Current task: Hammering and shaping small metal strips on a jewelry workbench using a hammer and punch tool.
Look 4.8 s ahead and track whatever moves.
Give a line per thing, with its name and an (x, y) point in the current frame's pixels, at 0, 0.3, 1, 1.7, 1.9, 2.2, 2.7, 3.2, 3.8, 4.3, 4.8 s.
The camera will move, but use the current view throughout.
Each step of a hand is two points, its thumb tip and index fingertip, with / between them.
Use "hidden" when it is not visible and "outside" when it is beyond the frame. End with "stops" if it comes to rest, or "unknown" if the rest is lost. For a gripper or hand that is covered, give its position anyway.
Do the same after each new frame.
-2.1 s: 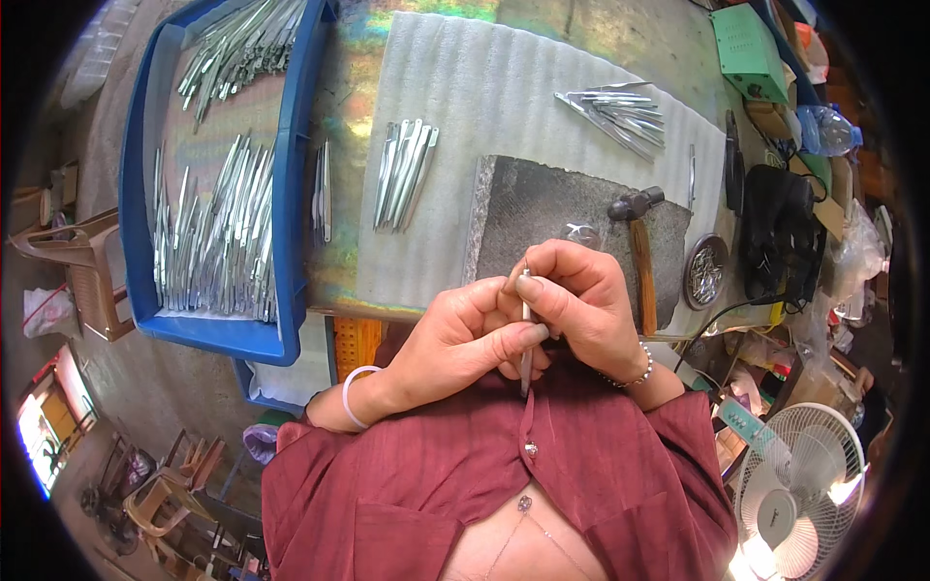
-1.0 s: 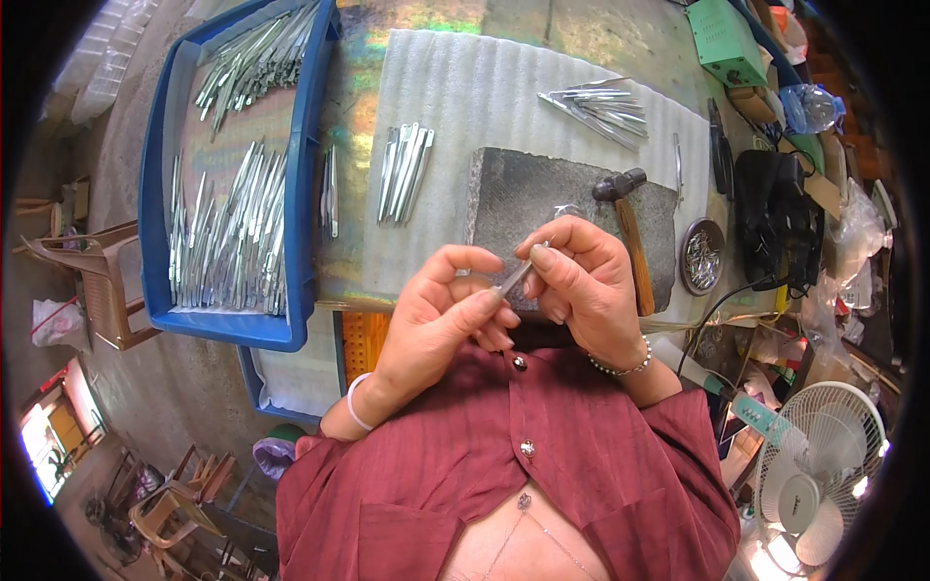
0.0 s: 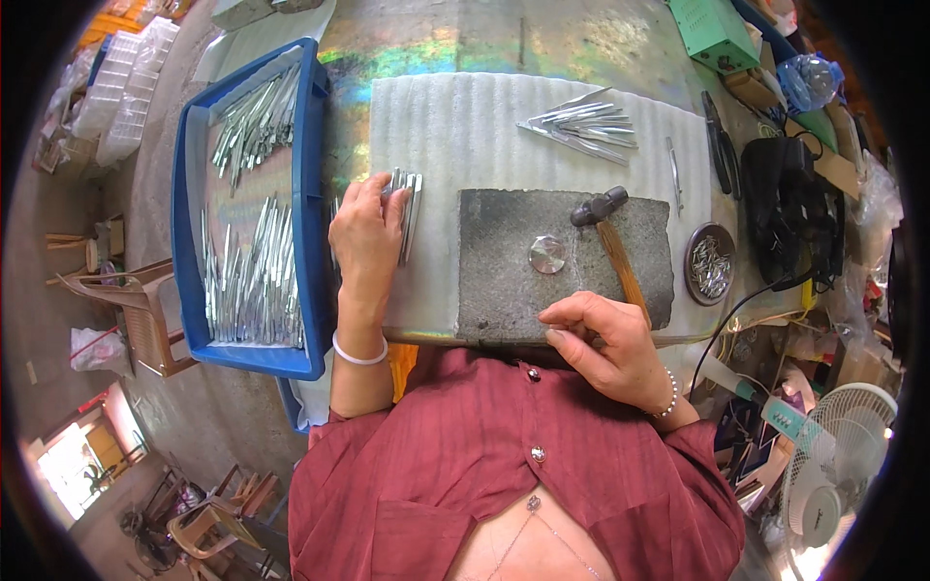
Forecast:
ball-peen hammer with wooden handle: (613, 247) (613, 247) (617, 244) (688, 267) (748, 273) (725, 246) (731, 247) (747, 259) (614, 295) (607, 289) (588, 301)
slim silver metal strip: hidden hidden hidden (543, 72) (543, 85) (499, 243) (481, 269) (465, 270) (558, 340) (494, 277) (491, 278)
left hand: (401, 191)/(386, 180) (416, 175)/(411, 161) (568, 93)/(564, 87) (533, 75)/(527, 77) (537, 84)/(529, 84) (484, 245)/(481, 229) (494, 271)/(497, 261) (497, 273)/(501, 263) (557, 332)/(589, 311) (502, 288)/(528, 277) (501, 289)/(521, 285)
right hand: (556, 339)/(553, 316) (612, 291)/(617, 264) (631, 277)/(632, 229) (675, 281)/(680, 267) (734, 276)/(735, 270) (710, 255)/(721, 251) (719, 255)/(722, 256) (733, 256)/(732, 255) (587, 323)/(586, 312) (567, 311)/(568, 308) (547, 318)/(554, 303)

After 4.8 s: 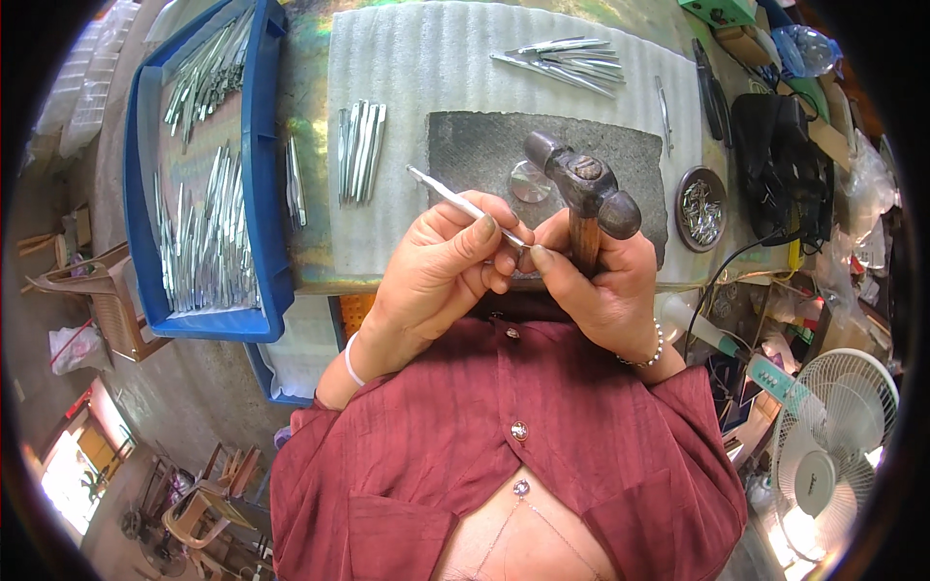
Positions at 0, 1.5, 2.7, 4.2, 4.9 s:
ball-peen hammer with wooden handle: (584, 232) (605, 186) (647, 243) (707, 286) (705, 274)
slim silver metal strip: (468, 206) (474, 171) hidden (549, 203) (546, 200)
left hand: (480, 218)/(504, 214) (514, 186)/(519, 182) (520, 210)/(543, 199) (533, 204)/(540, 192) (528, 196)/(529, 191)
right hand: (535, 254)/(543, 236) (582, 209)/(588, 183) (582, 249)/(593, 198) (679, 332)/(679, 280) (693, 308)/(708, 245)

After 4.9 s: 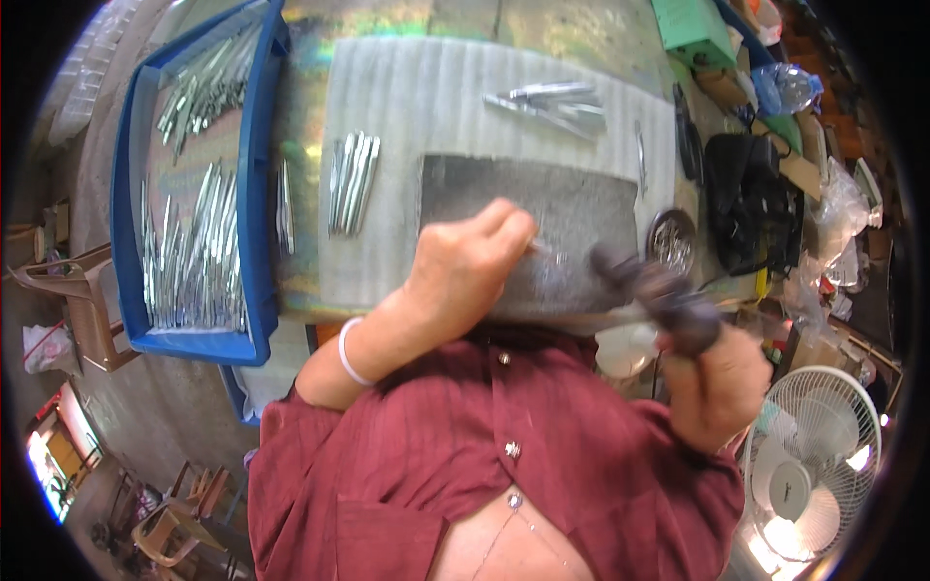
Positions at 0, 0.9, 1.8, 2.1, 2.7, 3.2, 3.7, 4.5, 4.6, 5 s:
ball-peen hammer with wooden handle: (676, 320) (575, 226) stops
slim silver metal strip: (530, 244) (443, 191) (524, 264) (513, 279) (510, 288) (512, 306) (518, 312) (515, 281) (486, 244) (452, 244)
thin metal punch tool: (641, 157) (641, 157) (551, 271) (533, 265) (534, 267) (523, 293) (530, 300) (669, 210) (688, 174) (669, 162)
left hand: (514, 239)/(516, 235) (485, 226)/(487, 190) (515, 278)/(524, 252) (507, 290)/(509, 275) (514, 294)/(512, 292) (531, 276)/(515, 276) unknown
right hand: (664, 344)/(679, 291) (647, 156)/(655, 141) (559, 281)/(554, 265) (523, 279)/(531, 263) (523, 278)/(533, 271) (534, 219)/(541, 237) (543, 223)/(547, 242) (701, 156)/(688, 167) (710, 129)/(701, 139) (650, 143)/(651, 126)

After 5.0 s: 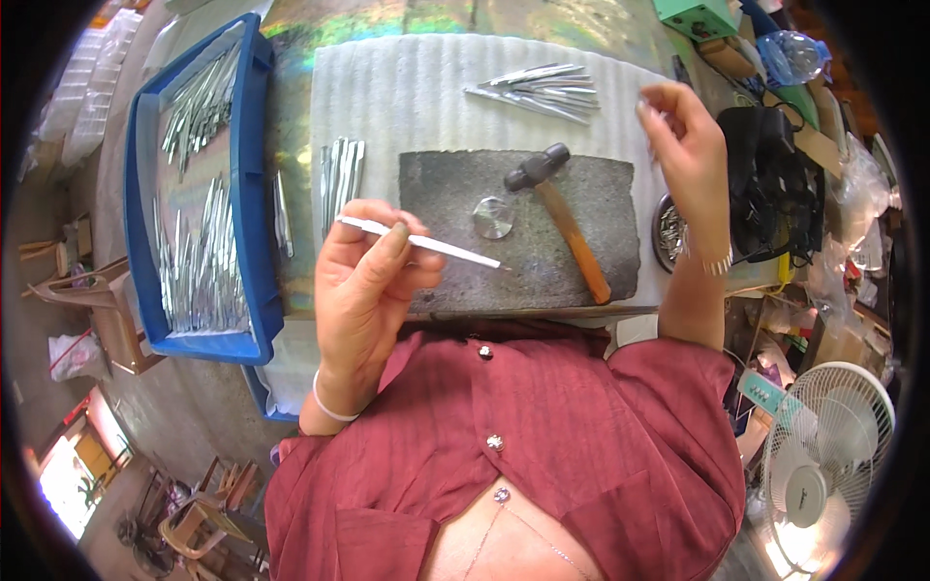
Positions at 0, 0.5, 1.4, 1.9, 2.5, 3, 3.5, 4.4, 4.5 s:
slim silver metal strip: (417, 241) (482, 307) (463, 303) (459, 288) (458, 292) (447, 309) (439, 315) stops
thin metal punch tool: (667, 138) (646, 126) stops
left hand: (395, 236)/(391, 215) (477, 328)/(470, 315) (466, 318)/(474, 297) (462, 301)/(476, 276) (461, 306)/(477, 277) (450, 321)/(467, 293) (458, 333)/(445, 310) (453, 330)/(467, 305) (456, 331)/(456, 312)
right hand: (641, 118)/(641, 100) (485, 299)/(478, 286) (454, 265)/(447, 273) (448, 251)/(442, 262) (446, 261)/(439, 271) (433, 268)/(431, 284) (438, 274)/(422, 287) (434, 282)/(430, 290) (432, 283)/(427, 288)

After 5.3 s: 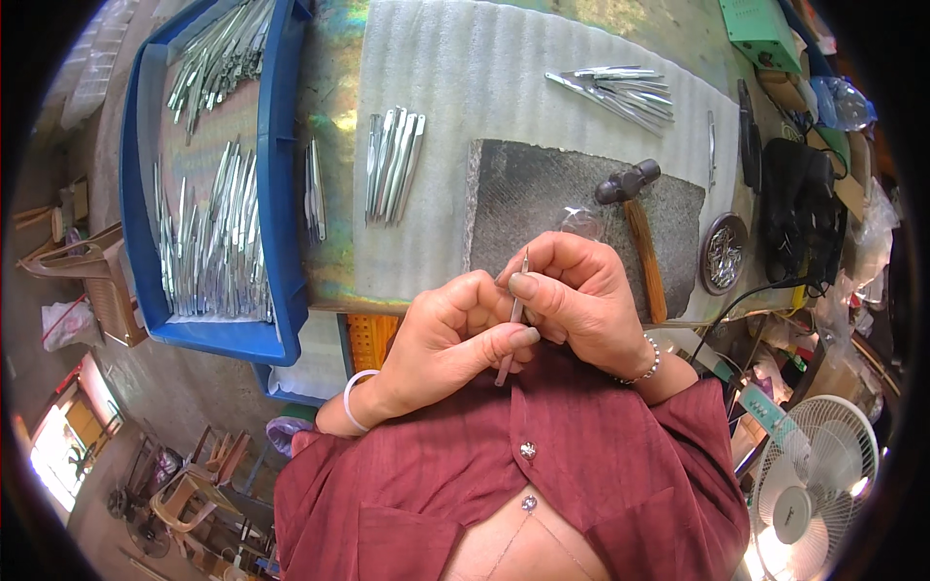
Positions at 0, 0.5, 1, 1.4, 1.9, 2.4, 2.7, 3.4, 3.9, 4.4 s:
ball-peen hammer with wooden handle: (641, 235) (641, 235) (641, 235) (641, 235) (639, 229) (647, 242) (650, 244) (743, 248) (737, 243) (747, 249)
slim silver metal strip: (514, 318) (496, 313) (487, 280) (384, 255) (398, 127) hidden hidden hidden hidden hidden
slim silver metal strip: hidden hidden hidden hidden hidden hidden (561, 80) (500, 212) (515, 244) (497, 231)
left hand: (523, 333)/(509, 327) (497, 325)/(516, 304) (467, 309)/(490, 284) (355, 252)/(393, 241) (427, 153)/(414, 136) (544, 91)/(551, 75) (548, 90)/(543, 76) (451, 215)/(465, 204) (519, 246)/(539, 237) (514, 233)/(530, 222)
right hand: (521, 276)/(511, 286) (486, 277)/(479, 290) (491, 258)/(478, 268) (519, 312)/(504, 270) (639, 250)/(658, 205) (650, 269)/(662, 224) (650, 266)/(663, 225) (726, 253)/(734, 251) stops

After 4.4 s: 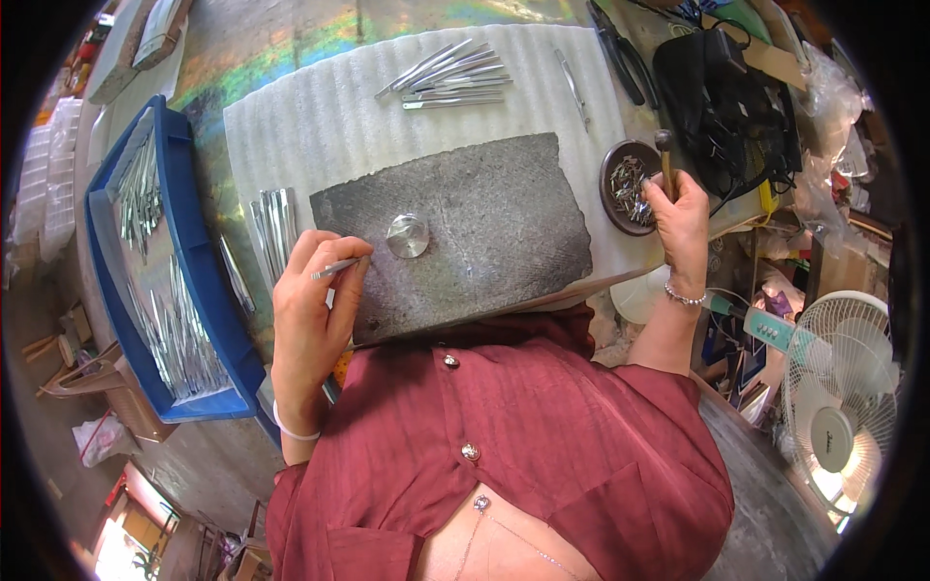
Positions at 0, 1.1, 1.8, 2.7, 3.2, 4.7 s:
ball-peen hammer with wooden handle: (667, 171) (430, 257) (436, 266) (421, 221) (506, 199) (506, 210)
slim silver metal strip: (339, 267) (338, 277) (342, 278) (299, 274) (335, 246) (341, 247)
left hand: (358, 263)/(364, 249) (344, 282)/(367, 277) (348, 267)/(371, 270) (334, 275)/(346, 264) (385, 246)/(386, 241) (393, 245)/(391, 240)
right hand: (649, 182)/(652, 187) (396, 299)/(403, 287) (397, 290)/(402, 273) (431, 254)/(412, 203) (490, 226)/(477, 190) (478, 243)/(474, 211)

